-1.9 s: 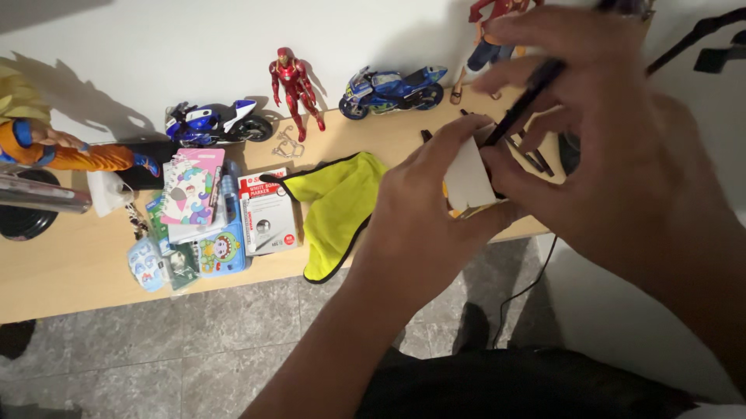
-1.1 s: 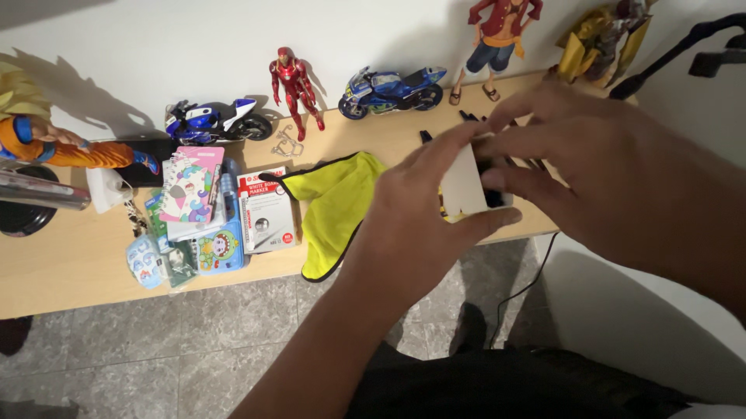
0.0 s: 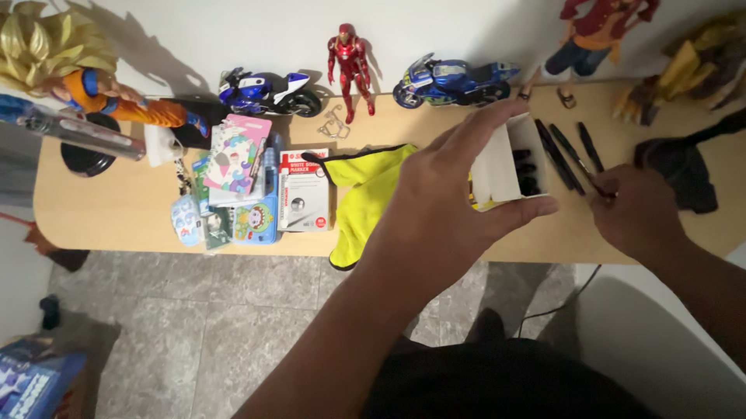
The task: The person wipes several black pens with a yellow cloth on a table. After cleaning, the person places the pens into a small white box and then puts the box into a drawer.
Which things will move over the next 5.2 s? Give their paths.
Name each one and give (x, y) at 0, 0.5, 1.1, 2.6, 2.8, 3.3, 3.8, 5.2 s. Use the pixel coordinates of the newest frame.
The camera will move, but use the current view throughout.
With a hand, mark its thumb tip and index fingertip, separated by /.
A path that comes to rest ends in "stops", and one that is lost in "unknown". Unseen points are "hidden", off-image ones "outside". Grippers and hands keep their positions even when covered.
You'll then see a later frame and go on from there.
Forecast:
yellow and white pen box: (507, 165) (525, 153) (511, 174) (461, 223) (449, 223) (453, 222) (443, 213) (481, 206)
black pen: (559, 161) (578, 172) (715, 202) (457, 204) (442, 214) hidden hidden hidden
black pen: hidden hidden hidden hidden hidden hidden (475, 194) (641, 76)
left hand: (554, 210)/(519, 111) (576, 198)/(536, 100) (565, 227)/(526, 115) (512, 270)/(465, 168) (503, 271)/(454, 162) (509, 261)/(466, 163) (499, 256)/(449, 164) (529, 260)/(489, 157)
right hand: (589, 197)/(599, 186) (584, 196)/(596, 186) (742, 92)/(698, 109) (458, 196)/(483, 158) (454, 207)/(466, 168) (473, 212)/(476, 187) (541, 138)/(537, 141) (579, 140)/(582, 87)

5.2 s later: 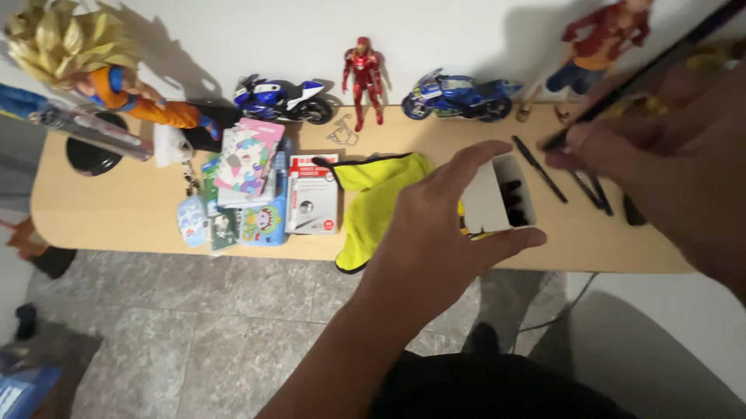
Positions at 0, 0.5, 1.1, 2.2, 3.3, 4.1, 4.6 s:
yellow and white pen box: (495, 196) (524, 209) (514, 210) (523, 205) (485, 188) (485, 152) (515, 169)
black pen: (641, 76) (620, 127) (532, 191) hidden hidden hidden hidden
black pen: hidden hidden hidden hidden hidden (531, 126) (687, 111)
left hand: (540, 244)/(503, 151) (576, 259)/(538, 156) (561, 263)/(520, 158) (573, 255)/(530, 152) (529, 232)/(488, 149) (535, 187)/(487, 106) (567, 210)/(527, 116)
right hand: (582, 140)/(583, 94) (549, 189)/(631, 41) (556, 169)/(571, 86) (552, 159)/(571, 145) (531, 200)/(536, 196) (509, 187)/(560, 97) (629, 140)/(669, 62)

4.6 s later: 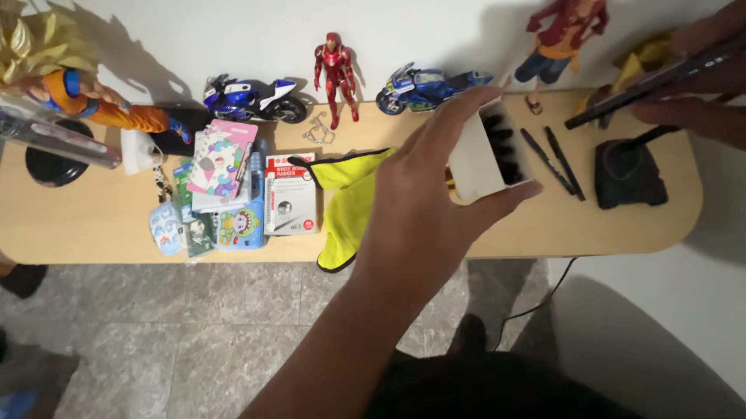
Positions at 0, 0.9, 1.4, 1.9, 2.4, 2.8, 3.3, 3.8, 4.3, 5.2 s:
yellow and white pen box: (487, 151) (482, 200) (488, 216) (477, 194) (511, 176) (517, 166) (537, 111) (492, 155) (500, 166) (500, 180)
black pen: (653, 84) (492, 161) hidden hidden hidden hidden hidden hidden hidden hidden
black pen: (502, 147) (502, 147) (502, 147) (502, 147) (518, 150) (585, 141) (700, 35) (573, 106) (555, 164) hidden
left hand: (540, 191)/(496, 95) (534, 244)/(492, 135) (534, 261)/(501, 160) (523, 232)/(477, 142) (554, 206)/(513, 129) (563, 195)/(515, 118) (585, 147)/(548, 47) (541, 190)/(494, 94) (541, 207)/(503, 110) (545, 214)/(497, 98)
right hand: (599, 116)/(635, 35) (494, 176)/(510, 156) (502, 178)/(537, 155) (517, 173)/(519, 176) (515, 191)/(516, 189) (517, 200)/(549, 108) (645, 68)/(669, 18) (566, 72)/(567, 51) (521, 110)/(548, 93) (507, 136)/(509, 114)

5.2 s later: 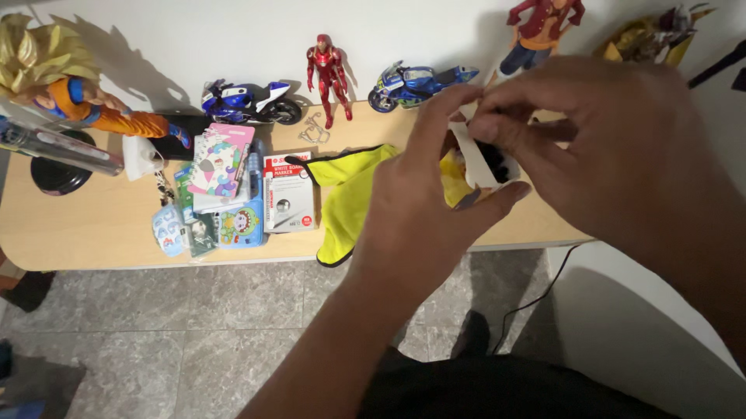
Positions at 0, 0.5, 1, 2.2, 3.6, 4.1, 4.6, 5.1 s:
yellow and white pen box: (480, 161) (469, 133) (480, 118) (493, 102) (471, 121) (469, 112) (478, 124) (497, 134)
black pen: hidden hidden hidden hidden hidden (511, 67) (489, 44) (487, 65)
left hand: (524, 192)/(472, 83) (525, 169)/(455, 47) (546, 155)/(481, 65) (556, 106)/(455, 36) (518, 141)/(444, 90) (516, 137)/(437, 72) (526, 152)/(444, 72) (537, 161)/(463, 73)
right hand: (484, 118)/(485, 99) (499, 105)/(491, 88) (481, 189)/(491, 138) (487, 132)/(511, 137) (534, 174)/(533, 168) (520, 132)/(516, 129) (503, 33)/(496, 28) (492, 77)/(509, 43)

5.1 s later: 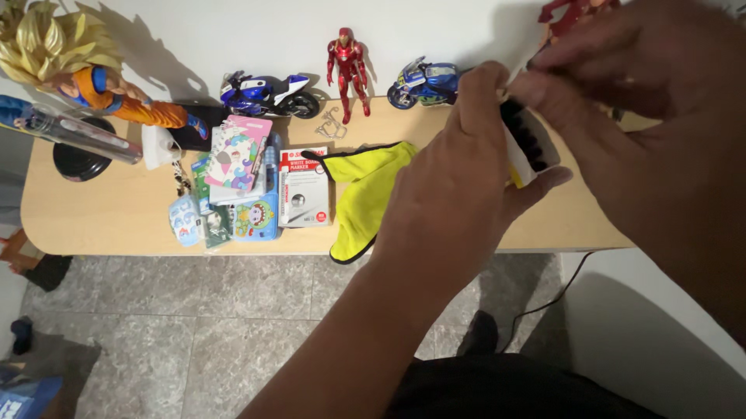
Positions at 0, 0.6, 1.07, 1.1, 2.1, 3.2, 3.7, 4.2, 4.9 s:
yellow and white pen box: (527, 142) (532, 143) (497, 163) (496, 162) (534, 145) (539, 150) (542, 150) (526, 161) (560, 219)
left hand: (568, 172)/(495, 78) (558, 177)/(514, 67) (546, 183)/(480, 115) (548, 185)/(480, 118) (566, 154)/(511, 135) (583, 184)/(501, 105) (589, 191)/(516, 93) (555, 191)/(517, 106) (588, 244)/(563, 171)
right hand: (529, 84)/(548, 49) (547, 126)/(535, 98) (509, 233)/(521, 176) (503, 241)/(513, 184) (532, 173)/(538, 142) (589, 164)/(599, 140) (608, 104)/(576, 101) (568, 236)/(557, 247) (542, 298)/(543, 261)

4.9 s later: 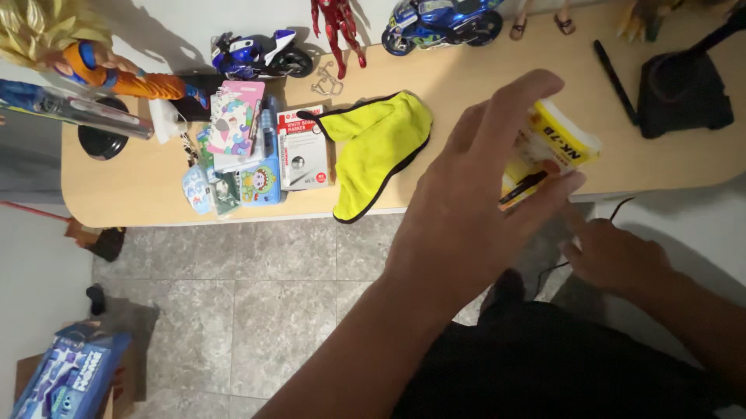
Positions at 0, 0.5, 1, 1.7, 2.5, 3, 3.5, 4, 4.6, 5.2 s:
yellow and white pen box: (545, 154) (565, 213) (526, 275) (514, 256) (569, 252) (562, 206) (583, 229) (495, 327) (486, 326) (513, 307)
wooden drawer with white front: hidden (608, 224) (584, 277) (552, 363) stops
left hand: (582, 181)/(546, 92) (600, 240)/(557, 160) (557, 299)/(502, 211) (558, 287)/(480, 207) (509, 236)/(522, 98) (463, 184)/(541, 142) (520, 126)/(566, 67) (435, 208)/(493, 178) (424, 209)/(473, 194) (486, 234)/(489, 218)
right hand: (565, 249)/(568, 209) (558, 266)/(558, 218) (574, 309)/(569, 260) (592, 242)/(591, 243) (671, 67)/(636, 66) (640, 20)/(619, 16) (573, 143)/(550, 124) (520, 242)/(499, 219) (496, 243)/(496, 223) (529, 209)/(523, 195)

